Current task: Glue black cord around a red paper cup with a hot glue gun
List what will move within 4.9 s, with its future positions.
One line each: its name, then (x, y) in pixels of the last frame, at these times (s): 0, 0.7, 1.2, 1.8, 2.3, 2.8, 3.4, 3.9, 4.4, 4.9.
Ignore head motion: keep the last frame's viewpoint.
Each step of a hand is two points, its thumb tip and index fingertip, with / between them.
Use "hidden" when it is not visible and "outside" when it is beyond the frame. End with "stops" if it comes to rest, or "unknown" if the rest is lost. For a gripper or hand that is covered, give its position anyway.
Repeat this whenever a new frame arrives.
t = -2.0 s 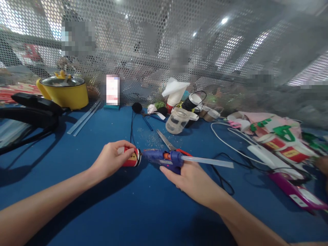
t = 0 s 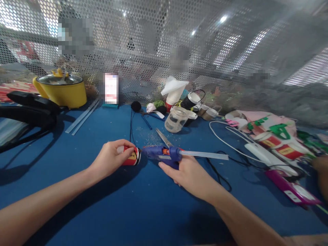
red paper cup: (130, 156) (129, 156) (130, 156) (130, 156) (130, 157) (129, 156) (129, 148) (129, 149) (129, 150) (134, 155)
blue hot glue gun: (165, 154) (165, 161) (165, 155) (162, 151) (161, 150) (172, 150) (176, 139) (191, 104) (188, 107) (190, 108)
left hand: (135, 148)/(135, 150) (135, 148)/(135, 150) (135, 148)/(135, 150) (135, 149)/(134, 150) (135, 149)/(135, 151) (135, 147)/(134, 149) (132, 143)/(134, 141) (133, 144)/(135, 143) (133, 144)/(134, 144) (136, 153)/(140, 151)
right hand: (162, 161)/(160, 167) (164, 169)/(161, 170) (161, 164)/(161, 169) (160, 160)/(168, 171) (160, 159)/(166, 169) (165, 163)/(169, 167) (170, 148)/(173, 156) (186, 104)/(186, 111) (189, 99)/(194, 114) (132, 136)/(130, 141)

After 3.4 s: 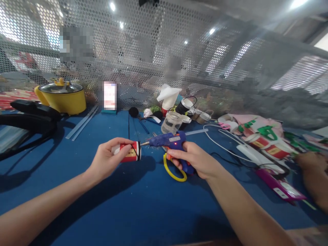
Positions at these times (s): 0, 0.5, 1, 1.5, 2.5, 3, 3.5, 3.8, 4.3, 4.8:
red paper cup: (129, 152) (128, 153) (128, 153) (133, 158) (134, 160) (133, 159) (132, 159) (132, 159) (132, 161) (131, 156)
blue hot glue gun: (171, 141) (184, 110) (181, 113) stops
black cord: (129, 131) (129, 133) (129, 132) (134, 135) (144, 141) (142, 140) (139, 141) (138, 141) (139, 141) (135, 141)
left hand: (131, 146)/(133, 145) (132, 147)/(134, 147) (132, 147)/(133, 147) (135, 156)/(139, 154) (137, 155)/(139, 153) (135, 155)/(138, 154) (134, 156)/(137, 155) (134, 156)/(137, 155) (134, 158)/(138, 157) (134, 154)/(137, 153)
right hand: (166, 151)/(170, 158) (180, 110)/(181, 116) (182, 105)/(188, 119) (131, 140)/(129, 145) (140, 136)/(142, 142) (138, 139)/(141, 146) (137, 141)/(141, 149) (135, 142)/(140, 149) (137, 143)/(141, 151) (149, 138)/(150, 150)

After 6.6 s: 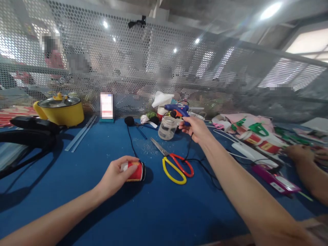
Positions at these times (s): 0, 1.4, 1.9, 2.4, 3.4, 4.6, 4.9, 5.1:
blue hot glue gun: (178, 111) (168, 146) (169, 164) (167, 169) stops
right hand: (183, 119)/(183, 120) (164, 159)/(162, 160) (163, 175)/(172, 186) (162, 177)/(172, 190) (163, 178)/(177, 191) (163, 176)/(173, 188) (163, 177)/(176, 190) (163, 179)/(172, 189)

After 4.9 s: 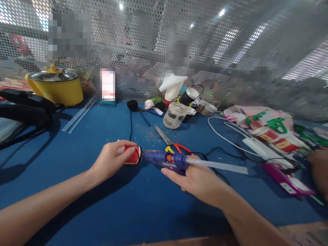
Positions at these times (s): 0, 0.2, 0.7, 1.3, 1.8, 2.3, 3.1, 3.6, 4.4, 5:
blue hot glue gun: (169, 160) (169, 161) (168, 154) (165, 152) (167, 155) (167, 156) (169, 158) (165, 150) (166, 150) (168, 160)
right hand: (164, 167)/(177, 182) (164, 169)/(173, 180) (163, 162)/(174, 178) (161, 160)/(171, 176) (163, 162)/(178, 181) (163, 163)/(173, 177) (164, 166)/(174, 181) (162, 157)/(174, 174) (162, 159)/(179, 178) (165, 169)/(178, 188)

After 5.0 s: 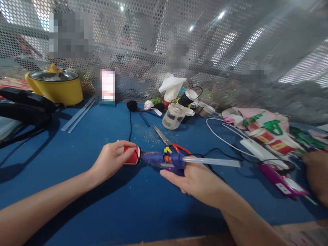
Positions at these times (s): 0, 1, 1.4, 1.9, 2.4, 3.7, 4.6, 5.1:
red paper cup: (130, 155) (130, 152) (131, 152) (130, 151) (129, 150) (127, 149) (131, 152) (131, 155)
blue hot glue gun: (167, 161) (169, 146) (170, 148) (171, 147) (173, 153) (185, 108) (188, 107) (188, 107)
black cord: (131, 133) (131, 132) (131, 132) (131, 131) (130, 130) (128, 127) (139, 133) (147, 136)
right hand: (164, 169)/(177, 188) (161, 156)/(175, 172) (162, 158)/(168, 168) (163, 156)/(165, 166) (165, 165)/(165, 169) (180, 99)/(181, 108) (134, 136)/(135, 137) (145, 128)/(148, 133)

